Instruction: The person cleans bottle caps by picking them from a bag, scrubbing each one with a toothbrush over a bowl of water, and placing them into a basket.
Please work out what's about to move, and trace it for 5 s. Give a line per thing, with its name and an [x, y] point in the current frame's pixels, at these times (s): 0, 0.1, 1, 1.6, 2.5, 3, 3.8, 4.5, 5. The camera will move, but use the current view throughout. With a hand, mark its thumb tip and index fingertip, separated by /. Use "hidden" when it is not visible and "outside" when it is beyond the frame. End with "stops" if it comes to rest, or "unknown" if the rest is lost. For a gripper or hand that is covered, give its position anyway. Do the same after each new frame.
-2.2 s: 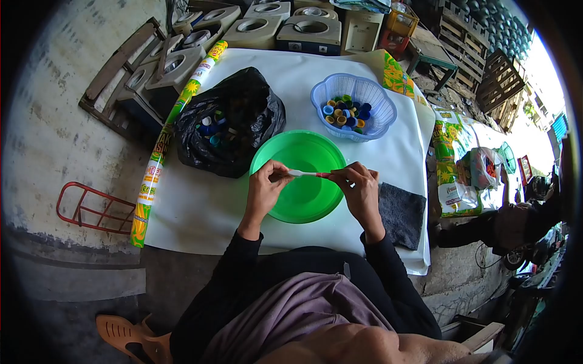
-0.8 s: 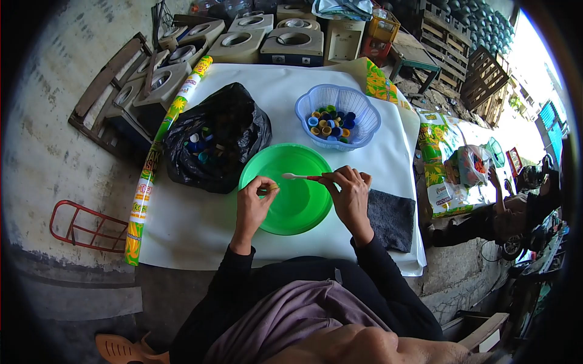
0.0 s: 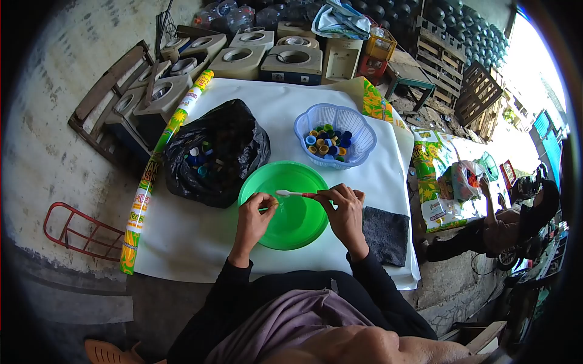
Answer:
red and white toothbrush: [308, 195] [305, 198] [309, 200] [306, 199] [329, 217] [328, 220] [327, 221] [327, 221] [311, 205]
yellow bottle cap: [272, 202] [273, 201] [270, 205] [275, 202] [310, 164] hidden hidden hidden hidden
left hand: [276, 203]/[271, 198] [277, 204]/[272, 200] [272, 201]/[270, 194] [279, 209]/[274, 197] [310, 172]/[314, 159] [294, 137]/[294, 127] [224, 138]/[222, 136] [217, 147]/[217, 140] [213, 146]/[217, 140]
right hand: [316, 199]/[318, 194] [315, 201]/[318, 196] [314, 201]/[317, 197] [315, 202]/[318, 198] [335, 221]/[340, 217] [336, 225]/[341, 219] [336, 225]/[340, 219] [335, 224]/[339, 218] [320, 206]/[322, 200]

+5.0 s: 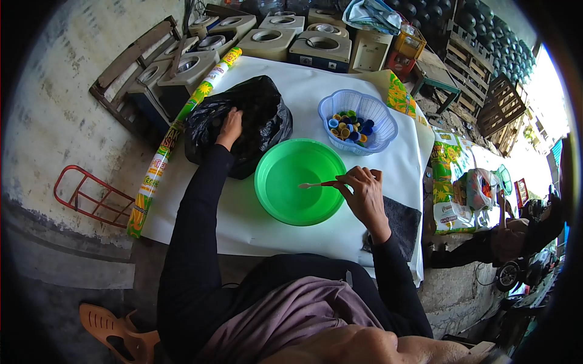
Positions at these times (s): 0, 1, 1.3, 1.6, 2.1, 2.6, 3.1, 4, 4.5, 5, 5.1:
red and white toothbrush: [328, 184] [322, 165] [317, 164] [314, 162] [311, 167] [316, 164] [324, 166] [320, 163] [319, 166] [325, 164] [323, 160]
yellow bottle cap: hidden [283, 160] [288, 173] [283, 175] [278, 174] [286, 172] [286, 171] [291, 172] stops
left hand: [236, 119]/[240, 114] [279, 159]/[282, 152] [285, 174]/[288, 165] [284, 181]/[285, 166] [279, 178]/[277, 171] [287, 178]/[284, 172] [288, 175]/[287, 168] [292, 177]/[288, 172] stops
right hand: [336, 186]/[339, 180] [332, 164]/[334, 155] [327, 165]/[329, 159] [325, 162]/[325, 157] [321, 166]/[324, 161] [324, 165]/[326, 161] [330, 165]/[335, 161] [330, 165]/[332, 162] [328, 169]/[331, 166] [330, 166]/[334, 161] [332, 161]/[336, 158]

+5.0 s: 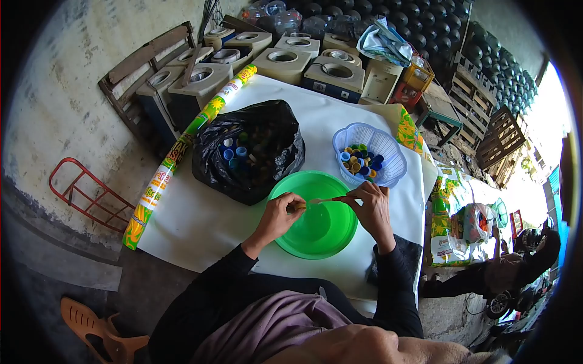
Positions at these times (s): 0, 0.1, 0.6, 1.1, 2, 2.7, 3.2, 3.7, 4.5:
yellow bottle cap: [300, 206] [301, 207] [301, 206] [304, 204] [302, 205] [298, 203] [299, 203] [303, 204] [311, 197]
left hand: [305, 209]/[301, 203] [306, 209]/[302, 203] [304, 210]/[302, 202] [305, 209]/[304, 199] [304, 212]/[303, 200] [303, 208]/[301, 196] [301, 206]/[302, 196] [305, 210]/[305, 196] [308, 189]/[314, 197]

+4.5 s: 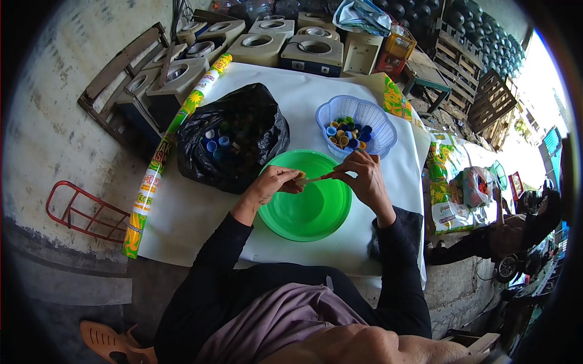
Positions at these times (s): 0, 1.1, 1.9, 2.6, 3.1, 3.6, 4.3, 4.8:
yellow bottle cap: [300, 177] [298, 178] [333, 132] hidden hidden hidden hidden hidden
yellow bottle cap: hidden hidden hidden hidden hidden [248, 141] [292, 181] [288, 177]
left hand: [295, 169]/[302, 176] [301, 173]/[301, 174] [333, 138]/[337, 125] [235, 124]/[237, 122] [235, 121]/[238, 117] [249, 143]/[251, 136] [295, 187]/[296, 176] [291, 182]/[293, 173]
right hand: [335, 178]/[337, 171] [336, 182]/[340, 177] [339, 183]/[345, 178] [334, 185]/[339, 178] [330, 184]/[337, 180] [328, 186]/[333, 183] [338, 172]/[339, 169] [334, 185]/[337, 178]

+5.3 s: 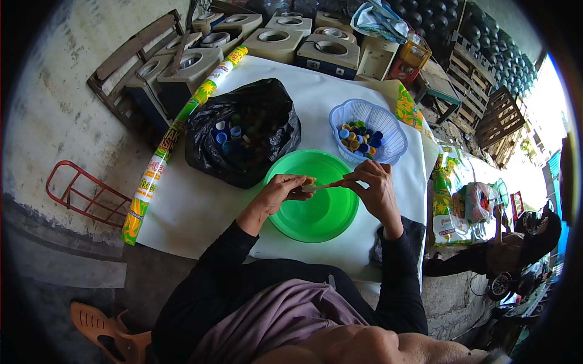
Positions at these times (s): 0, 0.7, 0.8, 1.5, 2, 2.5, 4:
red and white toothbrush: [332, 185] [338, 176] [335, 180] [339, 174] [335, 186] [332, 178] [333, 179]
left hand: [302, 176]/[312, 181] [309, 192]/[306, 179] [308, 191]/[305, 178] [306, 187]/[303, 180] stops
right hand: [343, 186]/[346, 178] [349, 179]/[350, 175] [347, 180]/[349, 176] [351, 176]/[351, 174] [342, 184]/[344, 182] [345, 180]/[346, 178] [346, 181]/[347, 179]

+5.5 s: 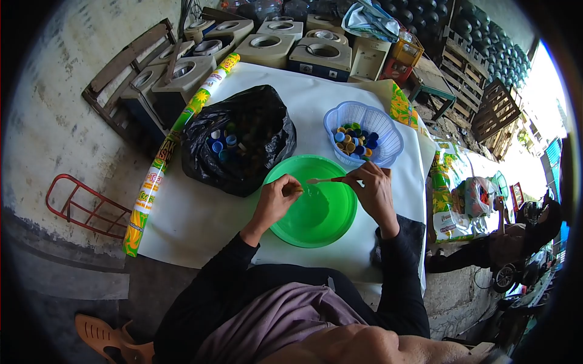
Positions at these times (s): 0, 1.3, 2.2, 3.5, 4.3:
red and white toothbrush: [335, 180] [328, 186] [338, 187] [333, 199] [333, 201]
left hand: [300, 193]/[298, 185] [301, 193]/[301, 183] [301, 195]/[301, 182] [299, 189]/[303, 177] [301, 107]/[300, 100]
right hand: [344, 181]/[348, 179] [339, 187]/[343, 185] [339, 189]/[346, 185] [341, 196]/[346, 191] [341, 199]/[345, 193]

